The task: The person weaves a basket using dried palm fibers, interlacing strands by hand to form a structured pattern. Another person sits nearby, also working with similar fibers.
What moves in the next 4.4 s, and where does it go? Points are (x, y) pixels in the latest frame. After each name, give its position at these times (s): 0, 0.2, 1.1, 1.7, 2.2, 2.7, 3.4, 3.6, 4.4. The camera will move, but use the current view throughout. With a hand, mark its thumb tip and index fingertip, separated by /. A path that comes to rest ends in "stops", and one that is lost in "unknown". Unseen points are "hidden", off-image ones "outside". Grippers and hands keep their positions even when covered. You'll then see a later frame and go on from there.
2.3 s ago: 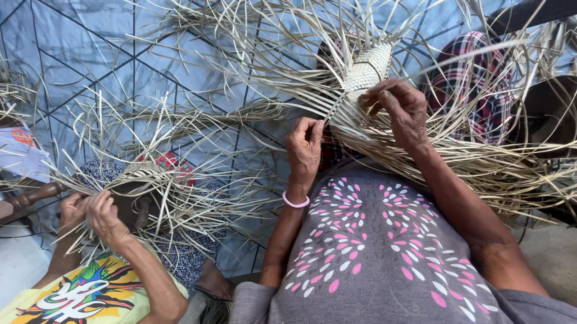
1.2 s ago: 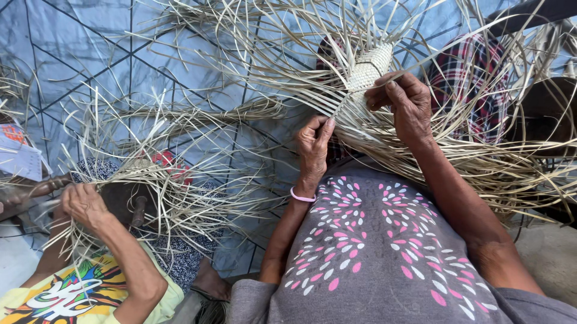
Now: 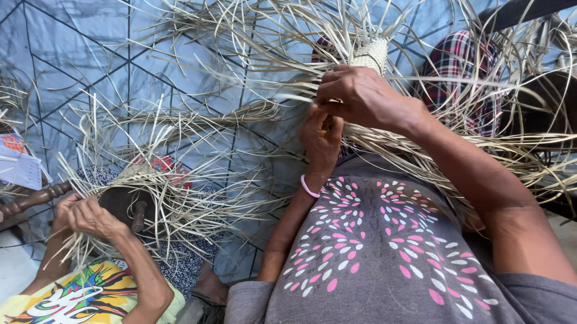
left hand: (334, 111)/(337, 109) (331, 113)/(335, 111) (328, 106)/(335, 111) (333, 108)/(337, 115) (326, 108)/(329, 111) (327, 112)/(331, 113) (320, 106)/(328, 118) (325, 106)/(331, 117) (332, 113)/(333, 116)
right hand: (322, 107)/(322, 108) (337, 124)/(336, 127) (353, 118)/(359, 115) (327, 106)/(339, 111) (321, 98)/(334, 102) (316, 110)/(329, 109) (340, 114)/(349, 111) (344, 117)/(358, 113) (319, 100)/(342, 103)

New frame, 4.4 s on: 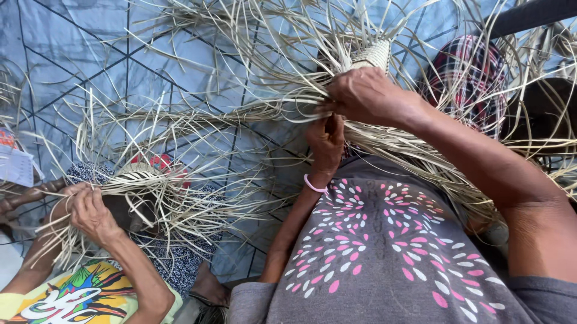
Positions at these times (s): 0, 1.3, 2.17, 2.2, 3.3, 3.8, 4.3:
left hand: (337, 114)/(337, 117) (340, 116)/(342, 114) (335, 115)/(338, 113) (336, 112)/(339, 111) (341, 114)/(347, 122) (333, 115)/(335, 112) (332, 106)/(326, 95)
right hand: (326, 101)/(348, 105) (325, 115)/(350, 113) (353, 136)/(372, 132) (349, 139)/(367, 135) (332, 107)/(354, 109) (337, 108)/(349, 109) (360, 118)/(375, 119)

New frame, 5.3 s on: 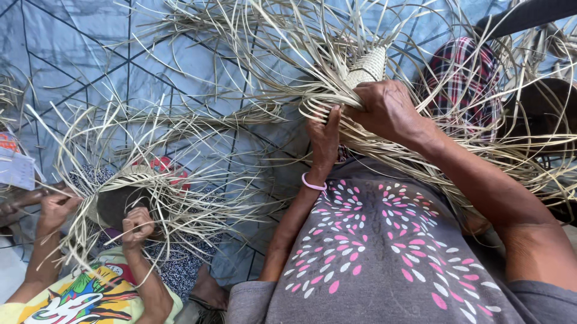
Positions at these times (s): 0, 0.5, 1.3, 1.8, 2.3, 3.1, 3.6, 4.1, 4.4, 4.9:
left hand: (336, 105)/(338, 105) (336, 107)/(336, 109) (335, 112)/(332, 122) (337, 112)/(332, 107) (337, 109)/(328, 110) (343, 109)/(343, 107) (345, 106)/(338, 99) (346, 107)/(331, 94) (334, 104)/(335, 98) (334, 100)/(326, 98)
right hand: (351, 115)/(367, 113) (350, 117)/(364, 109) (330, 102)/(355, 103) (337, 111)/(353, 109) (357, 131)/(360, 124) (357, 113)/(373, 125) (351, 123)/(361, 122) (325, 116)/(341, 113) (351, 109)/(368, 102) (352, 107)/(371, 108)

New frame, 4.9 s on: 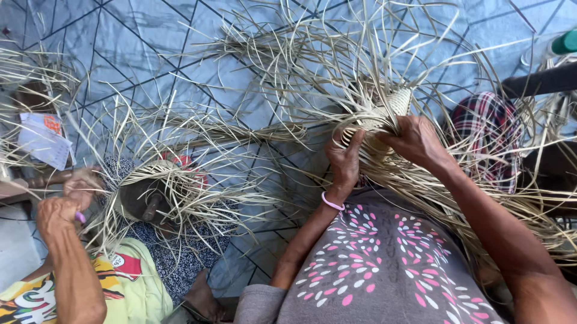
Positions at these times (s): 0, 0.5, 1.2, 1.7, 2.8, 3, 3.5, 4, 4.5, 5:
partly woven palm fiber basket: (384, 117) (384, 118) (385, 119) (385, 118) (389, 130) (388, 126) (391, 124) (389, 123) (391, 124) (395, 121)
left hand: (363, 129)/(356, 127) (354, 128)/(352, 129) (366, 127)/(362, 131) (367, 127)/(363, 126) (204, 89)/(211, 94) (300, 129)/(290, 129) (369, 133)/(363, 135) (361, 135)/(359, 139) (375, 139)/(368, 137) (371, 139)/(365, 134)
right hand: (379, 138)/(396, 141) (378, 147)/(400, 153) unknown

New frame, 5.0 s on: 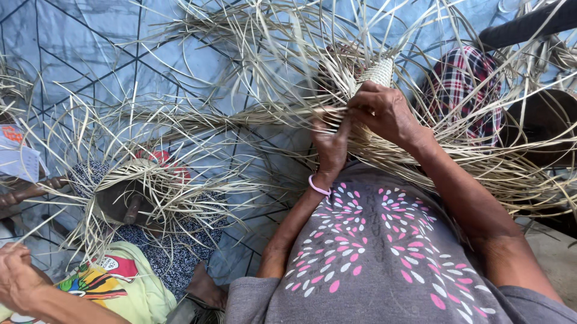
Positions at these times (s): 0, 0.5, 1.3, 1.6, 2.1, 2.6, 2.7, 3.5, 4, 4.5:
partly woven palm fiber basket: (371, 92) (386, 100) (366, 97) (378, 86) (386, 90) (383, 89) (383, 90) (382, 88) (381, 86) (378, 79)
left hand: (349, 113)/(342, 109) (356, 125)/(355, 110) (357, 105)/(346, 95) (375, 100)/(367, 91) (379, 97)/(371, 85) (359, 152)/(355, 147) (358, 147)/(354, 141) (353, 112)/(356, 119) (358, 110)/(359, 116) (346, 100)/(350, 108)
right hand: (350, 111)/(350, 109) (264, 184)/(271, 189) (351, 155)/(387, 86) (353, 141)/(401, 86) (363, 116)/(413, 74) (357, 115)/(409, 73) (357, 115)/(410, 72) (362, 113)/(408, 71) (368, 108)/(409, 70) (371, 119)/(388, 115)

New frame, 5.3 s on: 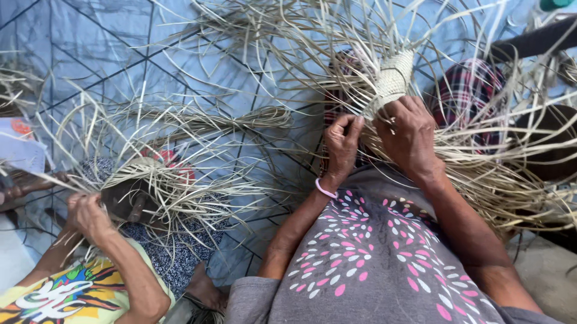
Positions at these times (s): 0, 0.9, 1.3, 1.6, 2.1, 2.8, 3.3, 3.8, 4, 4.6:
left hand: (359, 116)/(362, 125) (362, 118)/(364, 127) (358, 115)/(360, 124) (356, 117)/(355, 128) (352, 115)/(351, 127) (362, 113)/(361, 123) (366, 113)/(366, 114) (358, 113)/(358, 109) (356, 110)/(357, 120) (361, 111)/(361, 108)
right hand: (375, 119)/(384, 117) (369, 130)/(392, 128) (377, 143)/(393, 137) (472, 190)/(439, 167) (468, 76)/(458, 76) (375, 97)/(370, 92) (360, 103)/(360, 99) (361, 110)/(375, 110) (371, 98)/(380, 106) (360, 103)/(367, 107)

